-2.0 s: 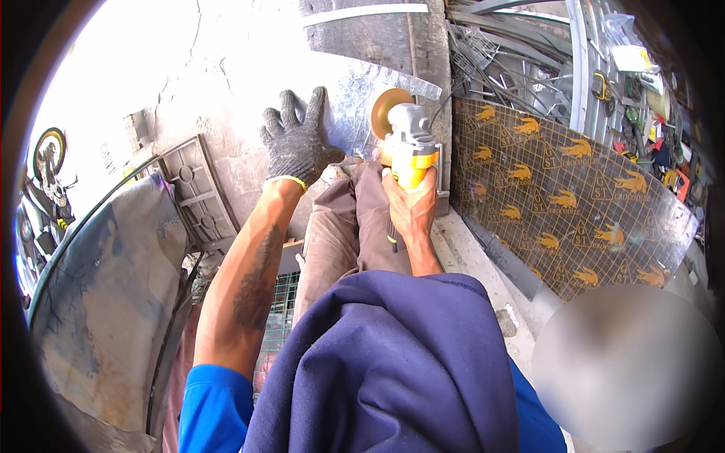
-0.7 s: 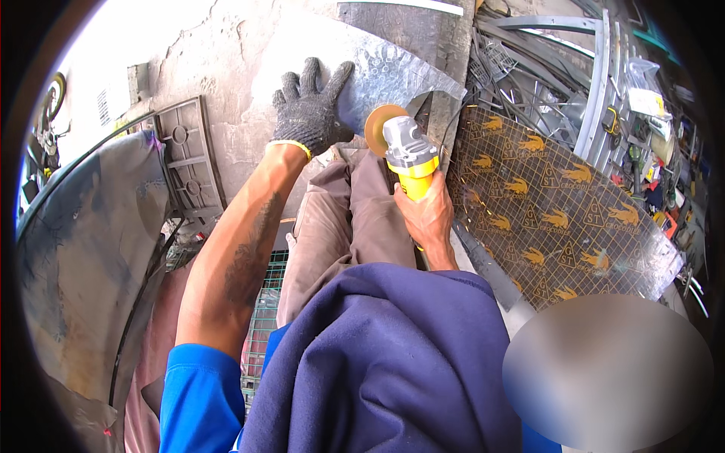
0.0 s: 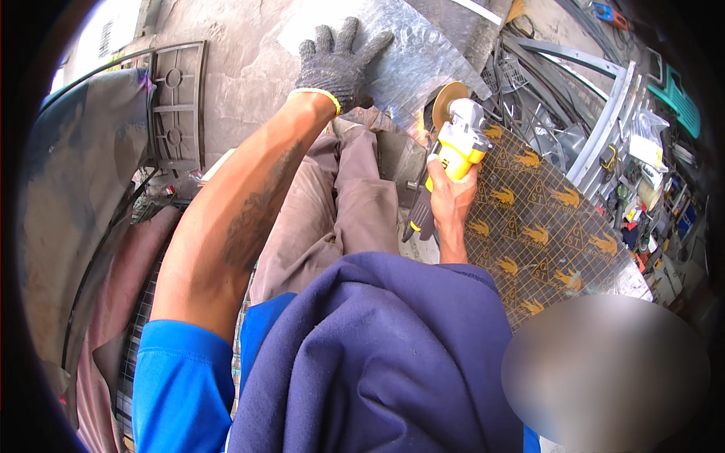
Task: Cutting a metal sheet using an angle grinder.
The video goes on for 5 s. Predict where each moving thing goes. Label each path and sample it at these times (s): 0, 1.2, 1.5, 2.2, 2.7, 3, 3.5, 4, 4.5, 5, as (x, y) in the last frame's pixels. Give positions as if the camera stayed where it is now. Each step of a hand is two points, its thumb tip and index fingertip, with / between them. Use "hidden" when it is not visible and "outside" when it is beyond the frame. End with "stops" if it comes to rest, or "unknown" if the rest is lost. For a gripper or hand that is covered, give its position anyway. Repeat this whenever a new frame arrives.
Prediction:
yellow angle grinder: (457, 153) (456, 187) (476, 176) (455, 160) (459, 173) (469, 183) (459, 159) (466, 170) stops
right hand: (431, 160)/(453, 154) (446, 206)/(469, 190) (454, 190)/(476, 180) (434, 171)/(452, 163) (442, 188)/(462, 177) (456, 199)/(478, 187) (439, 172)/(454, 166) (445, 182)/(462, 174) stops

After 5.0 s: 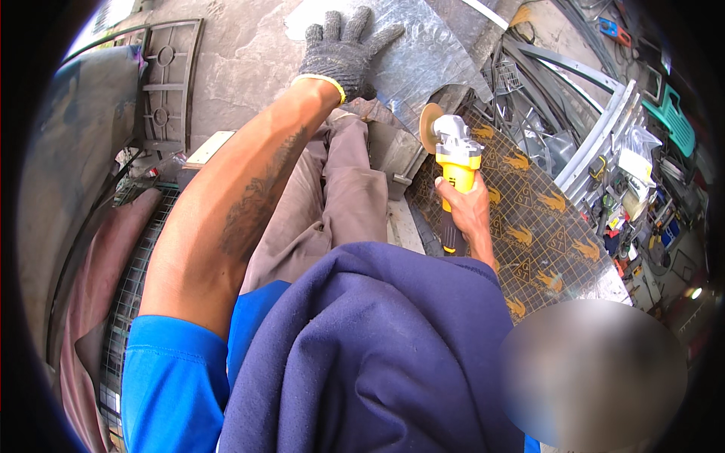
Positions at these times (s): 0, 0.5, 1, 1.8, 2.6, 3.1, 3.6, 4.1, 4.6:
yellow angle grinder: (458, 169) (460, 168) (477, 188) (459, 179) (483, 172) (448, 145) (457, 142) (464, 148) (459, 138)
right hand: (439, 180)/(453, 172) (445, 180)/(464, 170) (465, 205)/(486, 193) (443, 193)/(466, 184) (458, 179)/(477, 167) (436, 158)/(459, 146) (440, 151)/(464, 143) (445, 156)/(468, 152) (443, 150)/(467, 142)

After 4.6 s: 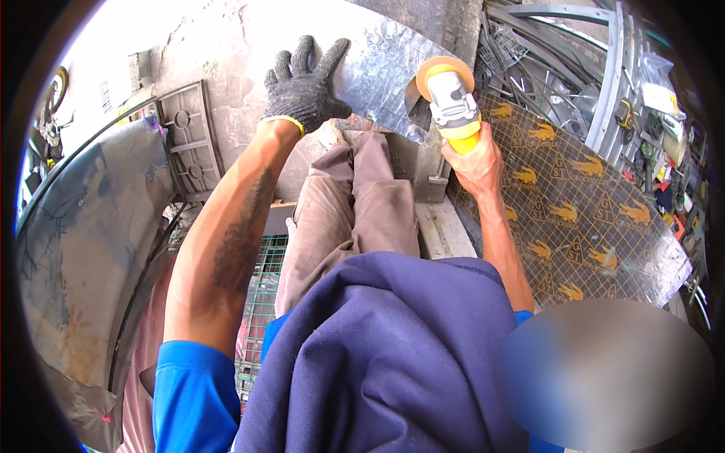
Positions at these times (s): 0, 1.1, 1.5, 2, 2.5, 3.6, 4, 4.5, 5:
right hand: (446, 143)/(469, 127) (443, 143)/(470, 130) (442, 145)/(470, 133) (448, 140)/(476, 134) (438, 142)/(469, 138) (445, 145)/(475, 143) (444, 149)/(474, 134) (447, 148)/(473, 132) (444, 144)/(468, 125)

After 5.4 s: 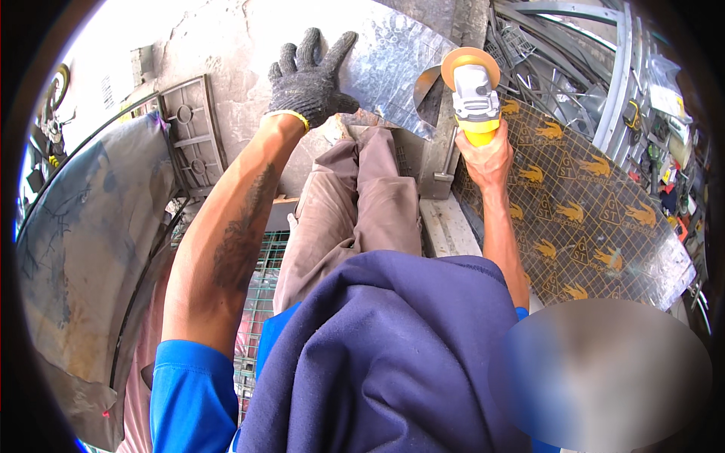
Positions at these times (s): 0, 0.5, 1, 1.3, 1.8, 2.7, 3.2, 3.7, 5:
yellow angle grinder: (478, 120) (472, 131) (477, 132) (476, 130) (490, 141) (468, 157) (448, 154) (443, 160) (428, 157)
right hand: (459, 132)/(485, 119) (452, 139)/(481, 137) (453, 140)/(482, 138) (453, 138)/(481, 136) (465, 147)/(493, 145) (451, 157)/(451, 155) (438, 149)/(434, 149) (428, 169)/(429, 164) (410, 170)/(415, 161)

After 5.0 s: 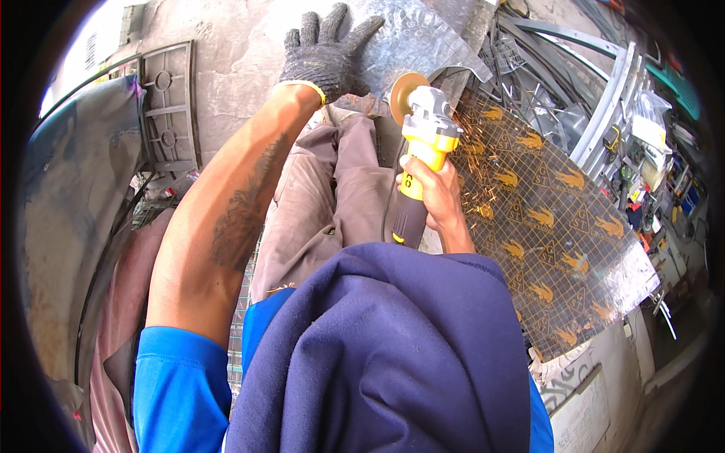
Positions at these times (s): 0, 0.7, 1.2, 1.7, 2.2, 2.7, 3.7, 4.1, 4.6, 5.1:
yellow angle grinder: (425, 151) (448, 146) (446, 158) (453, 156) (457, 153) (458, 151) (458, 155) (458, 152) (480, 168) (467, 157)
right hand: (406, 161)/(410, 153) (432, 152)/(433, 147) (427, 171)/(431, 161) (436, 167)/(437, 161) (441, 163)/(443, 159) (441, 161)/(445, 155) (441, 166)/(443, 160) (441, 163)/(444, 156) (462, 180)/(467, 168) (451, 168)/(453, 161)

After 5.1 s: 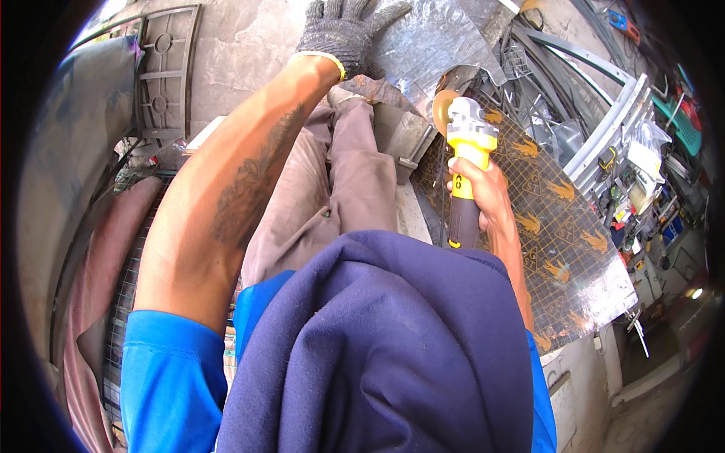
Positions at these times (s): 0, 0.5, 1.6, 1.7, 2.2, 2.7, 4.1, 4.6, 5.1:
yellow angle grinder: (470, 155) (479, 149) (465, 178) (465, 183) (468, 181) (509, 140) (483, 140) stops
shiny metal sheet with semicircular cutout: (394, 34) (395, 35) (385, 28) (386, 28) (380, 20) (380, 24) (409, 18) (415, 32) (416, 38)
left hand: (380, 70)/(404, 3) (378, 68)/(405, 4) (364, 67)/(399, 9) (363, 72)/(391, 8) (370, 64)/(361, 1) (375, 24)/outside (420, 17)/outside (416, 44)/(436, 26) (430, 72)/(444, 64)
right hand: (454, 164)/(456, 158) (461, 159)/(465, 151) (451, 185)/(451, 179) (450, 193)/(450, 186) (458, 183)/(457, 175) (516, 134)/(508, 127) (490, 144)/(490, 126) stops

